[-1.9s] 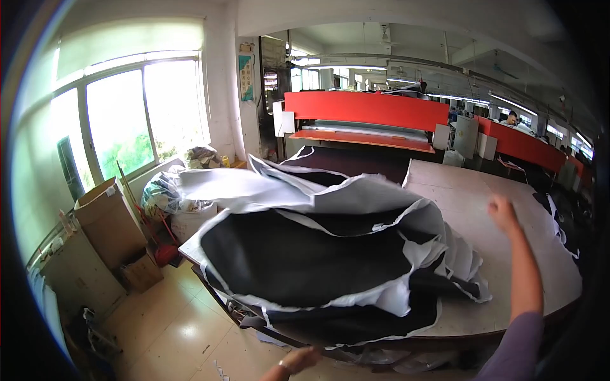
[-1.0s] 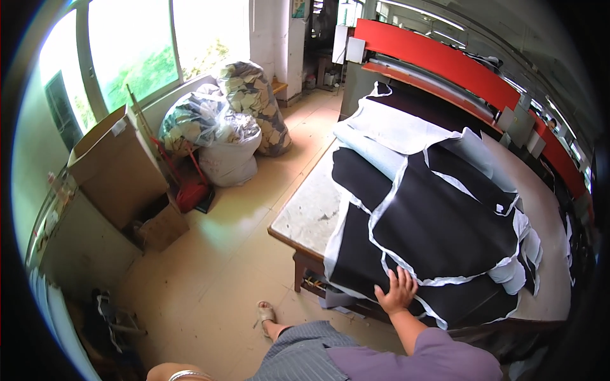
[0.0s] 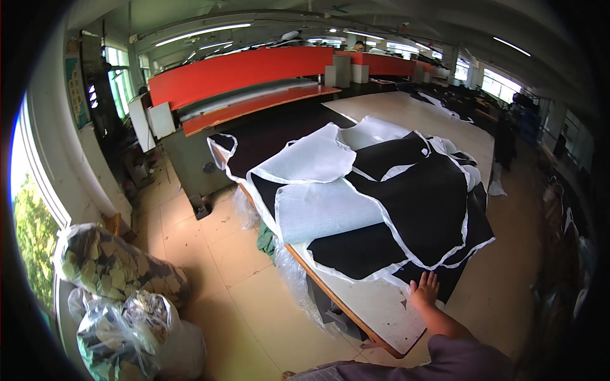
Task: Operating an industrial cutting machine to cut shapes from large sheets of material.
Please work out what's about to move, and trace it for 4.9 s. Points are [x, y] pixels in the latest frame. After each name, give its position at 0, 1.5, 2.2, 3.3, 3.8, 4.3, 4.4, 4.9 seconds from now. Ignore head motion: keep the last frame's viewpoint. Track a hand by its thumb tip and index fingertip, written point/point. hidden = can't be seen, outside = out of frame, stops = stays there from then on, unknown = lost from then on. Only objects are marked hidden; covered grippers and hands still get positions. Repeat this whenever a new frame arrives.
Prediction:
large black leather sheet with white backing: [372, 195] [368, 196] [365, 205] [293, 164] [297, 164] [295, 159] [301, 155] [315, 167]
right hand: [411, 283]/[425, 273] [361, 259]/[363, 277] [358, 273]/[363, 289] [245, 178]/[252, 186] [252, 166]/[261, 177] [322, 159]/[321, 168] [340, 147]/[340, 151] [468, 124]/[460, 129]

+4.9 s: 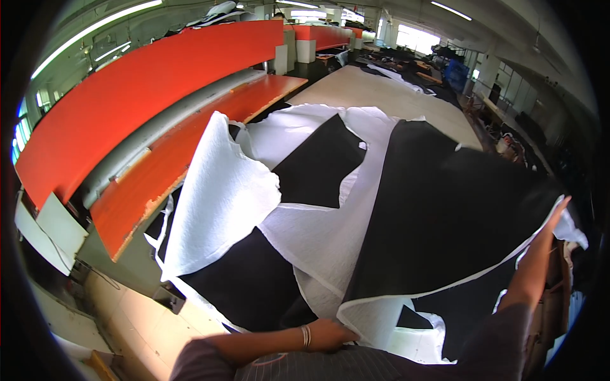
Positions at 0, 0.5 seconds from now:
large black leather sheet with white backing: [353, 224] [375, 230]
left hand: [340, 345]/[357, 337] [291, 265]/[287, 263]
right hand: [563, 195]/[547, 185] [463, 317]/[456, 318]

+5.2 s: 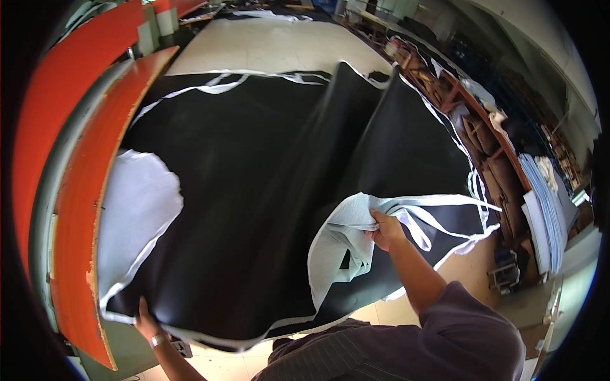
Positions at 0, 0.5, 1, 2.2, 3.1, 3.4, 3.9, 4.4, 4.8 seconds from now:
large black leather sheet with white backing: [281, 195] [317, 196] [312, 185] [317, 198] [316, 172] [310, 189] [323, 194] [333, 165] [323, 158]
left hand: [141, 300]/[144, 301] [168, 366]/[168, 368] [152, 329]/[152, 331] [152, 352]/[149, 348] [182, 281]/[178, 288] [382, 238]/[381, 235] [202, 181]/[197, 181] [195, 168]/[199, 175] [160, 151]/[153, 154]
right hand: [373, 212]/[366, 213] [369, 246]/[369, 239] [354, 189]/[350, 188] [445, 224]/[442, 222] [452, 183]/[453, 178] [416, 121]/[414, 115] [447, 211]/[452, 201] [417, 216]/[420, 219] [408, 197]/[407, 198]

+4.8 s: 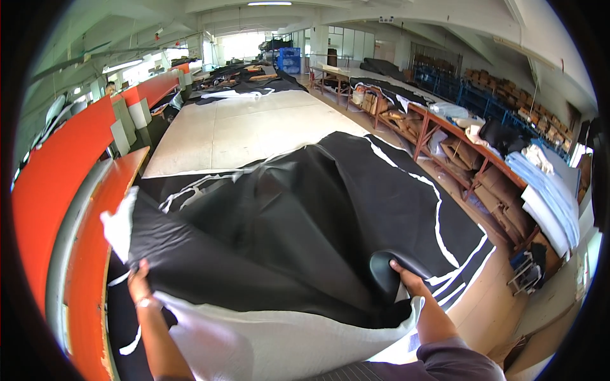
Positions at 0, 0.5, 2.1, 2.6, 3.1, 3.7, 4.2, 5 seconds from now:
large black leather sheet with white backing: [291, 252] [259, 247] [295, 242] [273, 240] [251, 258] [259, 277] [318, 256] [318, 256]
long orange feed board: [93, 248] [93, 248] [93, 248] [93, 248] [93, 248] [93, 248] [93, 248] [71, 304]
left hand: [147, 261]/[143, 261] [139, 363]/[130, 359] [182, 226]/[175, 227] [176, 219]/[179, 224] [100, 345]/[102, 342] [140, 372]/[144, 364] [346, 184]/[352, 184] unknown
right hand: [390, 264]/[393, 262] [252, 247]/[258, 240] [469, 334]/[461, 329] [441, 278]/[442, 280] [360, 268]/[372, 251] [463, 214]/[470, 204] [446, 276]/[457, 251] [271, 335]/[230, 304]

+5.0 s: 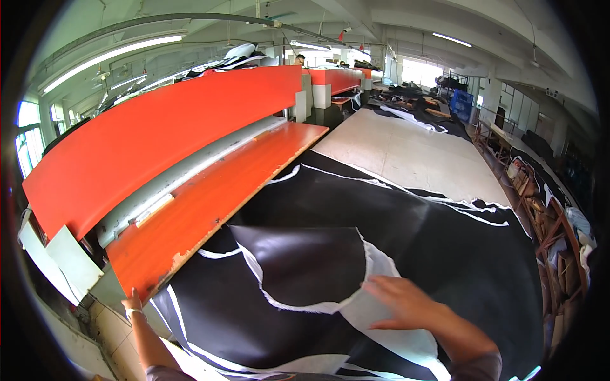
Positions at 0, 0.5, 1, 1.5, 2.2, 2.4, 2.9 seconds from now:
large black leather sheet with white backing: [400, 271] [368, 247] [380, 247] [491, 295] [477, 245] [346, 188] [248, 217]
long orange feed board: [200, 195] [209, 202] [207, 197] [216, 198] [200, 223] [191, 248] [175, 269]
left hand: [144, 280]/[132, 287] [138, 276]/[142, 288] [134, 254]/[143, 266] [139, 260]/[148, 271] [166, 302]/[172, 305] [186, 322]/[193, 317] [174, 296]/[178, 288]
right hand: [374, 327]/[371, 286] [313, 298]/[311, 294] [395, 198]/[396, 205] unknown

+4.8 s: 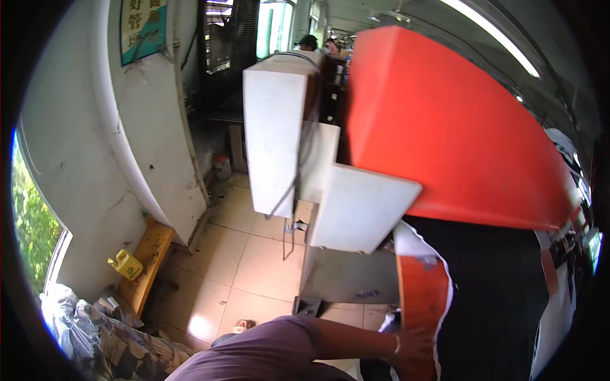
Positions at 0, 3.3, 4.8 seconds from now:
right hand: outside [436, 169]/[438, 176] [496, 224]/[503, 230]

